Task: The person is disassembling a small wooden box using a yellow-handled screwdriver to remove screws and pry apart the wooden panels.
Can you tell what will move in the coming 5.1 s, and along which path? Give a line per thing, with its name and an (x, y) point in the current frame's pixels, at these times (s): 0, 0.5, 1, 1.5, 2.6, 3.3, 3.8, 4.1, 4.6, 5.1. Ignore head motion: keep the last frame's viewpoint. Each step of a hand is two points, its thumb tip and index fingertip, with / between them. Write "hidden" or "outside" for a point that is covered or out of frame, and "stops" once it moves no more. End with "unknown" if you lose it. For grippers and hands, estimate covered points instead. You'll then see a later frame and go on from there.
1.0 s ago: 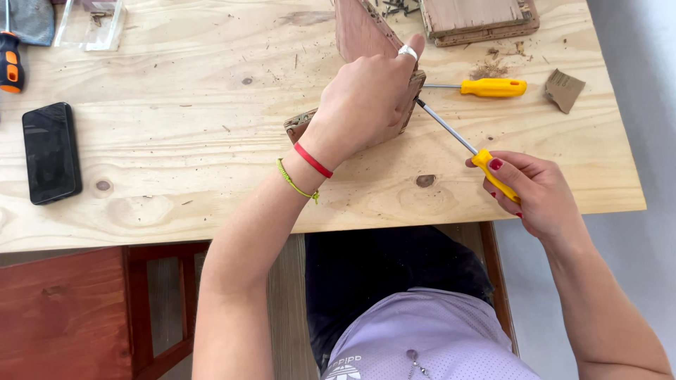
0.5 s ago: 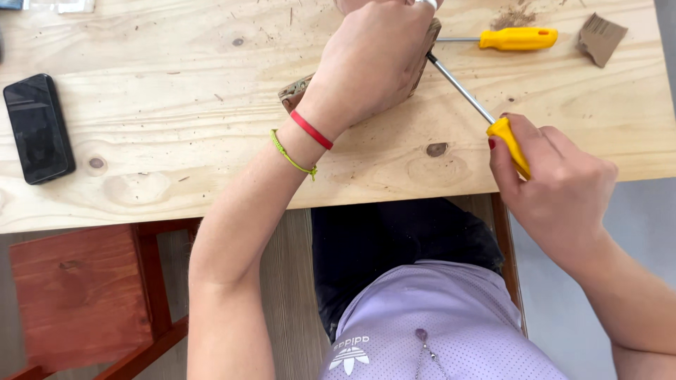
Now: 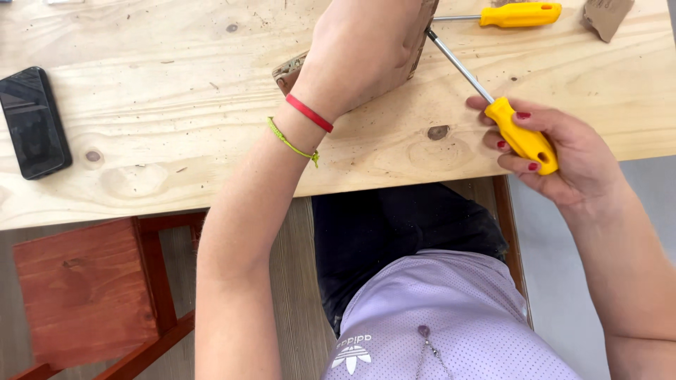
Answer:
yellow-handled screwdriver: (499, 110) (489, 78) (491, 111) (499, 97) (501, 104) (493, 102) (475, 125) (511, 100) (476, 124) (514, 39)
joined wooden box panels: (380, 42) (369, 52) (373, 52) (371, 45) (368, 52) (370, 46) (369, 25) (367, 18) (364, 8) (361, 6)
small dark screw: (428, 32) (424, 20) (427, 23) (426, 14) (422, 29) stops
left hand: (405, 22)/(405, 24) (396, 33)/(398, 41) (390, 34)/(391, 43) (395, 21)/(396, 30) (397, 22)/(397, 30) (398, 20)/(397, 28) (412, 4)/outside (385, 27)/outside (381, 25)/outside (378, 28)/outside
right hand: (510, 123)/(477, 108) (498, 103)/(488, 69) (505, 98)/(466, 117) (511, 118)/(488, 91) (502, 99)/(501, 88) (500, 106)/(500, 86) (487, 114)/(449, 132) (506, 97)/(525, 84) (487, 117)/(453, 135) (476, 41)/(484, 51)

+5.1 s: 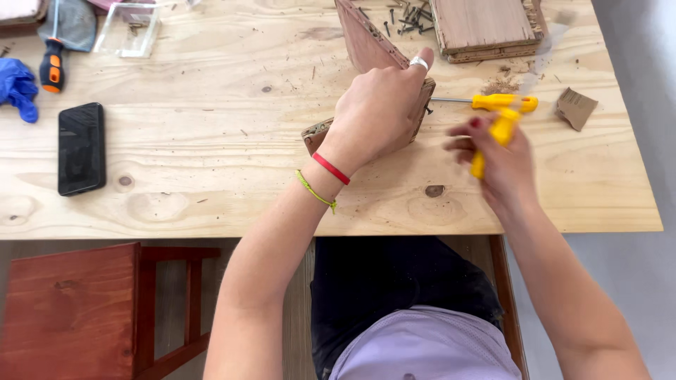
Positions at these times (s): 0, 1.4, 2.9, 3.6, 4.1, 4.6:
yellow-handled screwdriver: (505, 122) (471, 102) (470, 102) outside (462, 109) hidden
joined wooden box panels: (382, 87) (377, 114) (375, 112) (363, 124) stops
left hand: (394, 104)/(423, 51) (395, 118)/(412, 60) (408, 124)/(405, 66) (402, 132)/(389, 72) (397, 137)/(386, 86) (397, 149)/(394, 107)
right hand: (474, 121)/(481, 129) (428, 114)/(453, 121) (426, 113)/(446, 119) (440, 5)/(452, 9) (462, 118)/(464, 101) (405, 133)/(388, 85)

